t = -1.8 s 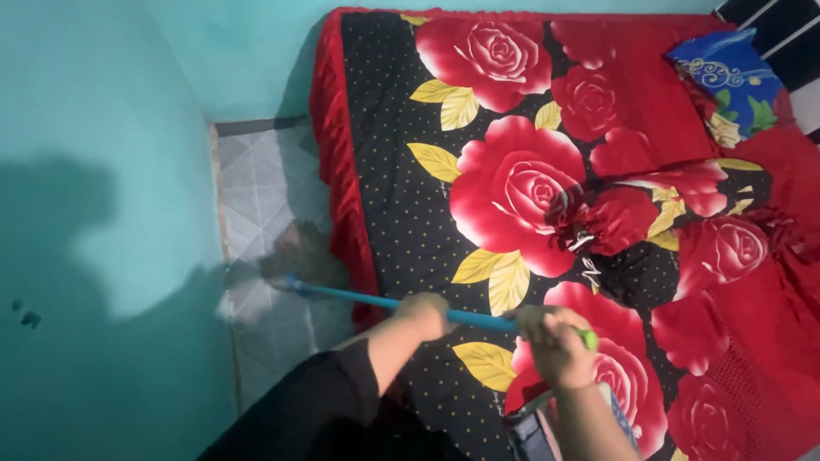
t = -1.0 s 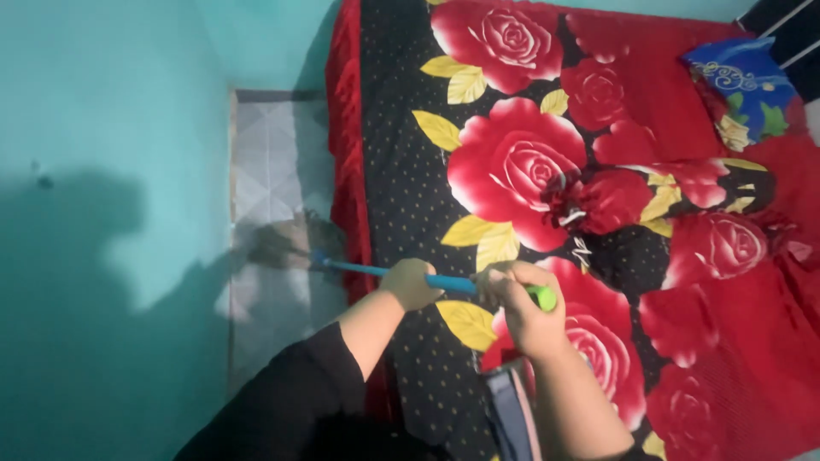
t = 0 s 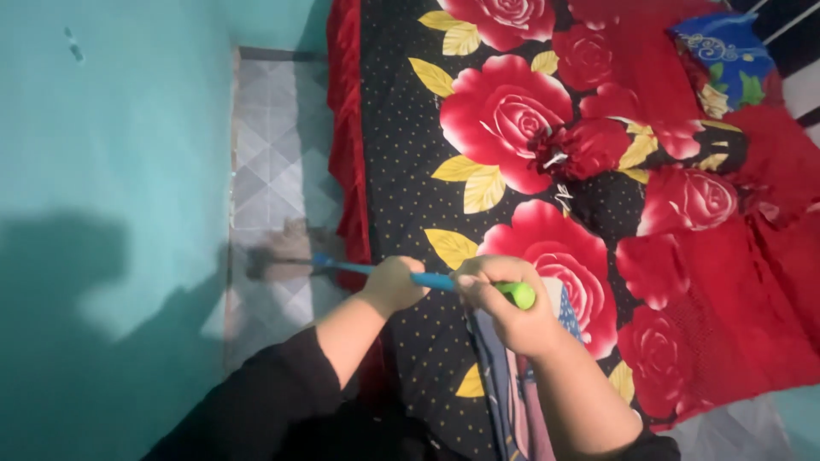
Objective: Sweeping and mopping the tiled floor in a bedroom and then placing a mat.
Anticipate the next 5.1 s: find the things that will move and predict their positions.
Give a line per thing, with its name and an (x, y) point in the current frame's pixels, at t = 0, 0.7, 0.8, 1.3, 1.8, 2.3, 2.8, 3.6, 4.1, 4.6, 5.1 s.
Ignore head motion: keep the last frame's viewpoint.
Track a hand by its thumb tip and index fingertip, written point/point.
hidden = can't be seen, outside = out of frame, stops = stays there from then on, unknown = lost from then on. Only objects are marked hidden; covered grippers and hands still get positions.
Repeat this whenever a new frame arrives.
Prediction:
blue-handled string mop: (368, 270) (285, 396) (289, 417) outside outside outside outside outside outside outside outside
left hand: (425, 280)/(419, 284) (366, 374)/(362, 374) (370, 391)/(362, 390) outside outside outside outside outside outside outside outside
right hand: (467, 281)/(473, 303) (417, 377)/(433, 398) (421, 409)/(438, 432) outside outside outside outside outside outside outside outside

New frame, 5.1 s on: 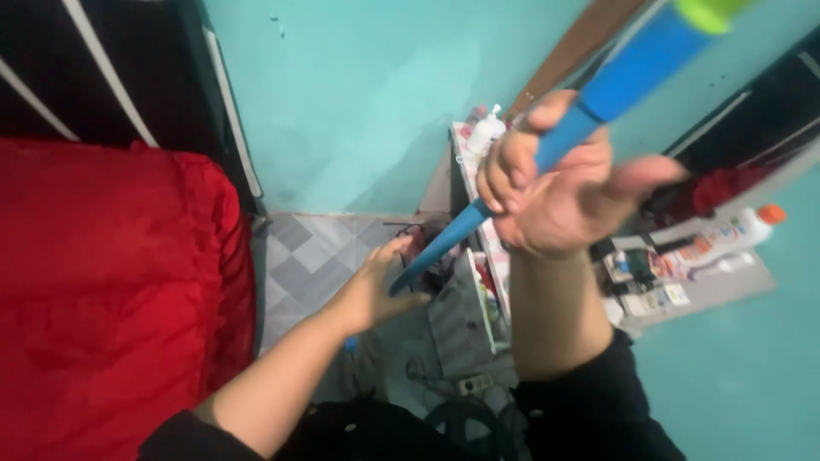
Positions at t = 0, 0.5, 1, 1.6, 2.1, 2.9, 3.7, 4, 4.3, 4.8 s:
blue-handled string mop: (416, 268) (340, 167) (401, 173) (355, 246) (439, 302) (371, 376) outside outside outside outside
left hand: (424, 301)/(407, 237) (350, 201)/(345, 199) (409, 210)/(414, 202) (349, 268)/(360, 264) (440, 320)/(443, 308) (360, 375)/(372, 364) outside/(419, 457) outside outside outside
right hand: (680, 157)/(544, 119) (369, 120)/(375, 127) (413, 117)/(425, 129) (410, 215)/(413, 227) (459, 313)/(474, 320) (439, 395)/(445, 408) outside outside outside outside

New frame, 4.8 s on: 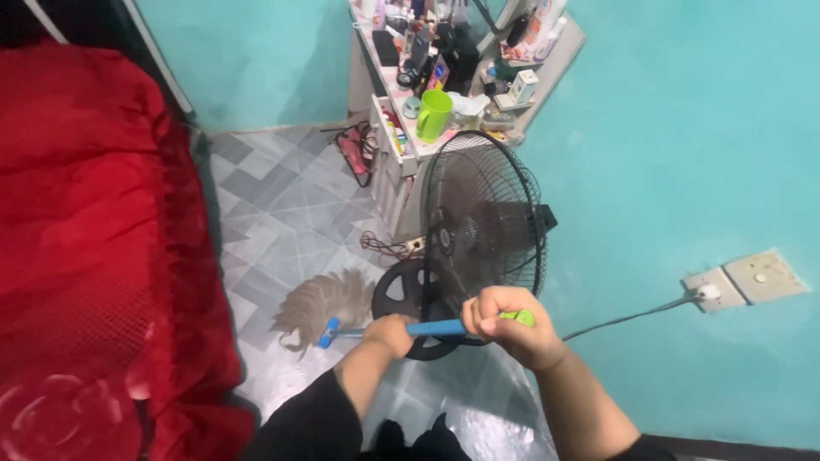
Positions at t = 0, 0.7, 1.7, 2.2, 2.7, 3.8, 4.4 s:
blue-handled string mop: (410, 329) (385, 444) outside outside outside outside outside
left hand: (414, 329)/(420, 320) (376, 421)/(383, 401) outside outside outside outside outside
right hand: (488, 323)/(500, 329) outside outside outside outside outside outside

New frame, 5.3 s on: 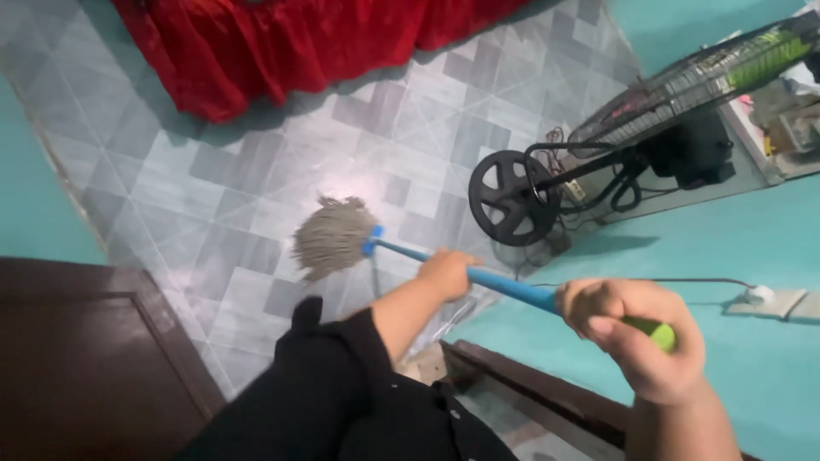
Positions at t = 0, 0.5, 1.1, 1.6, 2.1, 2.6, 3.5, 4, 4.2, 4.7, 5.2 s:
blue-handled string mop: (471, 274) (428, 310) (458, 326) (527, 349) (450, 415) outside outside outside outside outside outside
left hand: (467, 278)/(485, 261) (417, 322)/(418, 319) (464, 334)/(480, 325) (543, 359)/(561, 353) (470, 430)/(471, 443) outside outside outside outside outside outside
right hand: (599, 329)/(617, 341) (594, 346)/(601, 345) (658, 435)/(683, 435) outside outside outside outside outside unknown

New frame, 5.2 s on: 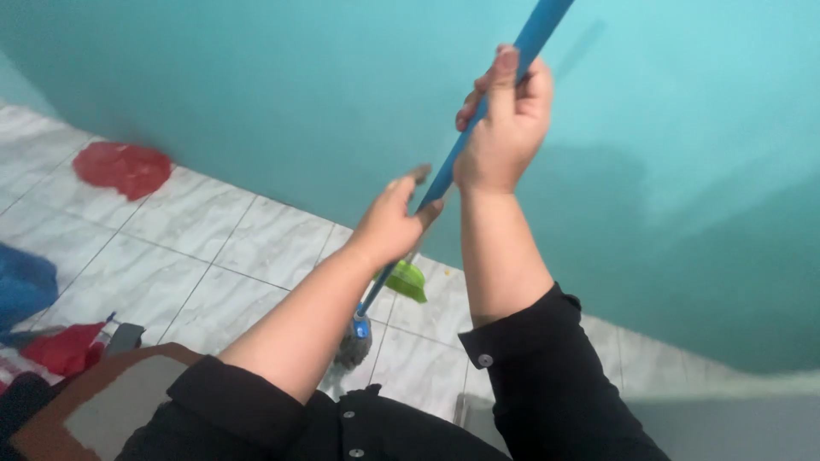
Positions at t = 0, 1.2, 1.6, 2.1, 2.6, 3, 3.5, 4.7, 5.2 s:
blue-handled string mop: (433, 195) (369, 106) (382, 122) (382, 147) (361, 142) (373, 118) (373, 118) hidden hidden
brown and grey mat with heart: (122, 407) (122, 407) (122, 407) (122, 407) (122, 407) (122, 407) (122, 407) (160, 411) (122, 346)
left hand: (437, 203)/(425, 164) (399, 69)/(369, 59) (410, 80)/(381, 65) (381, 99)/(328, 78) (345, 113)/(297, 99) (326, 99)/(283, 90) (234, 183)/(191, 197) outside outside
right hand: (514, 57)/(499, 55) (369, 86)/(369, 81) (381, 83)/(385, 86) (392, 87)/(398, 84) (360, 78)/(390, 61) (337, 77)/(363, 49) (215, 180)/(202, 146) (130, 376)/(70, 382) (53, 260)/(41, 259)

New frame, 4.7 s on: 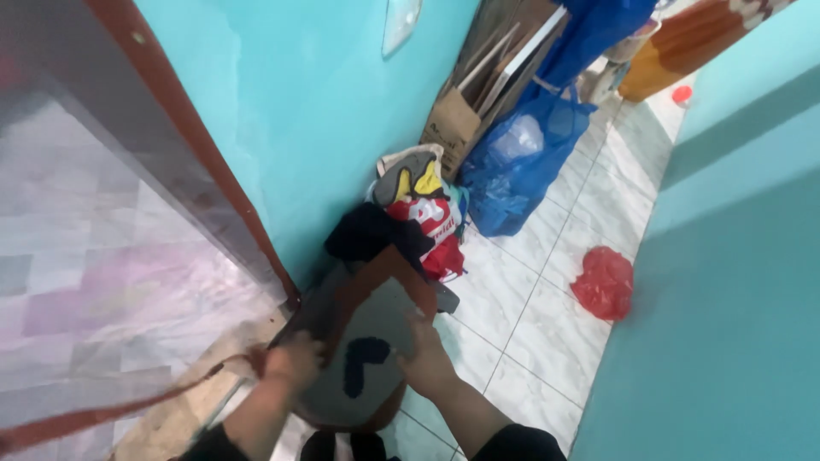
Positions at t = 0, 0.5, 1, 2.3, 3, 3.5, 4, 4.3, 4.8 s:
brown and grey mat with heart: (363, 352) (462, 418) (621, 433) outside outside outside outside outside outside
mesh curtain with orange trim: (115, 333) (115, 333) (115, 333) outside outside stops
left hand: (314, 360)/(316, 356) (431, 317)/(446, 312) (489, 286)/(502, 270) outside outside outside outside outside outside
right hand: (399, 356)/(406, 313) (529, 327)/(530, 316) (708, 324)/(698, 307) outside outside outside outside outside outside

